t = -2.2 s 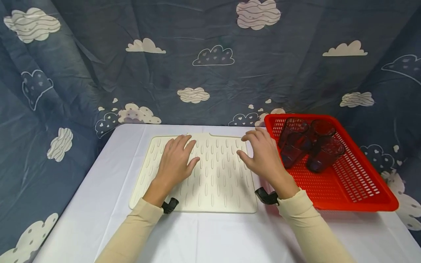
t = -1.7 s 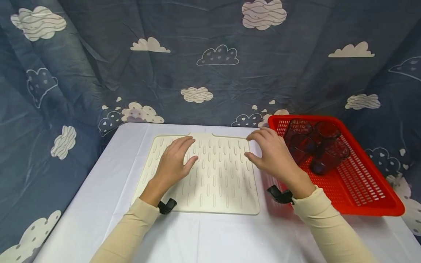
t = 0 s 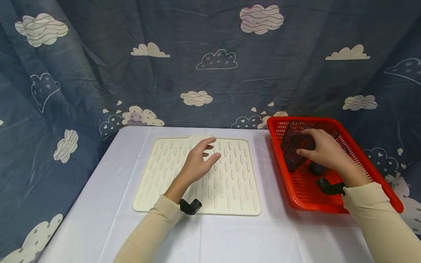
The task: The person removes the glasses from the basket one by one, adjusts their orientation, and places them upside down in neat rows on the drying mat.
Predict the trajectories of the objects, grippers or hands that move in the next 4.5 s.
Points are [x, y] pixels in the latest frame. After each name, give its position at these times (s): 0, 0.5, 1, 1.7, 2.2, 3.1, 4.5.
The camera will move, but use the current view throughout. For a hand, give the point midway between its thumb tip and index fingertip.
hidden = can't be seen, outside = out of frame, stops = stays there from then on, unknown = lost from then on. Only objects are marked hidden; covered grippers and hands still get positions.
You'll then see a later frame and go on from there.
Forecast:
smoky blue transparent glass: [297, 153] [297, 153] [297, 153] [297, 153] [295, 153] [295, 153] [301, 129]
left hand: [224, 146] [236, 149] [247, 153] [254, 155] [255, 154] [252, 156] [242, 152]
right hand: [304, 142] [306, 143] [303, 145] [300, 147] [298, 149] [296, 147] [307, 121]

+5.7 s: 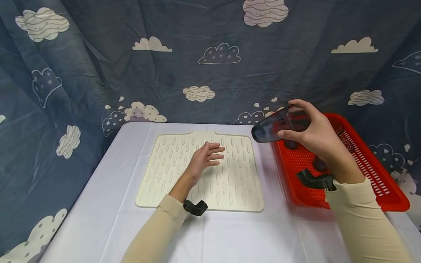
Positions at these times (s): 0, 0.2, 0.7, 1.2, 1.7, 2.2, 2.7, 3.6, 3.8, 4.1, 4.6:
smoky blue transparent glass: [280, 124] [273, 125] [254, 131] [237, 137] [217, 145] [210, 148] [211, 150] [216, 159] stops
left hand: [221, 143] [219, 146] [213, 145] [208, 149] [203, 150] [204, 152] [207, 153] [206, 155] [207, 155] [208, 158] [211, 151]
right hand: [289, 117] [282, 118] [264, 124] [245, 132] [226, 140] [219, 143] [223, 146] [232, 159] [232, 161] stops

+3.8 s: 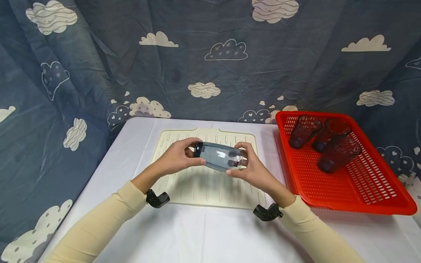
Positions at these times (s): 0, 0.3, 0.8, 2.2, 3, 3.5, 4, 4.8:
smoky blue transparent glass: [220, 156] [220, 159] [222, 157] [233, 140] [222, 135] [223, 136] [224, 136] [231, 134]
left hand: [211, 152] [212, 155] [216, 148] [235, 131] [228, 127] [229, 128] [231, 127] [238, 124]
right hand: [237, 159] [236, 163] [235, 162] [256, 150] [283, 149] [293, 148] [299, 150] [293, 153]

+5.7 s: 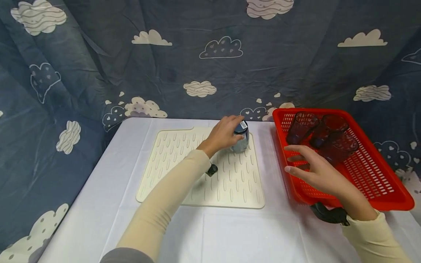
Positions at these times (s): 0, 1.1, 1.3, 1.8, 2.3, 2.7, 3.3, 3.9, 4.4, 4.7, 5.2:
left hand: [249, 127] [251, 126] [254, 125] [253, 125] [248, 126] [234, 132] [209, 146] [202, 149] [205, 146] [207, 148] [210, 152]
right hand: [289, 158] [287, 162] [287, 163] [286, 163] [286, 160] [282, 155] [271, 154] [283, 152] [297, 141] [299, 132] [303, 116]

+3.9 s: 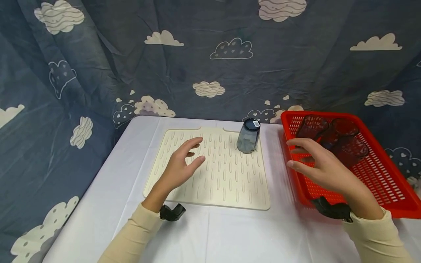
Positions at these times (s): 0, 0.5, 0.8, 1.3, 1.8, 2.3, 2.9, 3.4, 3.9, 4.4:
smoky blue transparent glass: [311, 130] [311, 130] [311, 130] [311, 130] [311, 130] [306, 131] [306, 132] [306, 132] [309, 125] [324, 117]
left hand: [210, 148] [213, 146] [215, 148] [218, 151] [219, 155] [222, 158] [226, 162] [227, 163] [224, 162] [226, 165]
right hand: [292, 154] [306, 143] [308, 135] [313, 119] [311, 117] [310, 123] [306, 127] [307, 125] [313, 117] [331, 107]

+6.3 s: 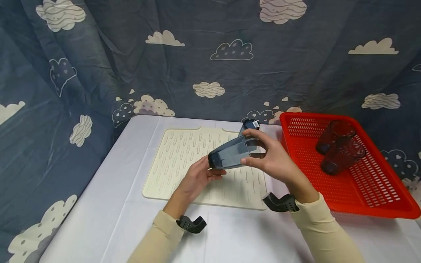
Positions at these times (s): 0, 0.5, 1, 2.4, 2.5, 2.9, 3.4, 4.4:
smoky blue transparent glass: [233, 152] [225, 159] [222, 161] [230, 137] [231, 136] [234, 133] [233, 132] [208, 126]
left hand: [222, 156] [216, 160] [213, 162] [221, 129] [223, 126] [231, 125] [235, 122] [215, 115]
right hand: [247, 146] [238, 154] [236, 157] [246, 141] [246, 141] [247, 141] [245, 140] [250, 152]

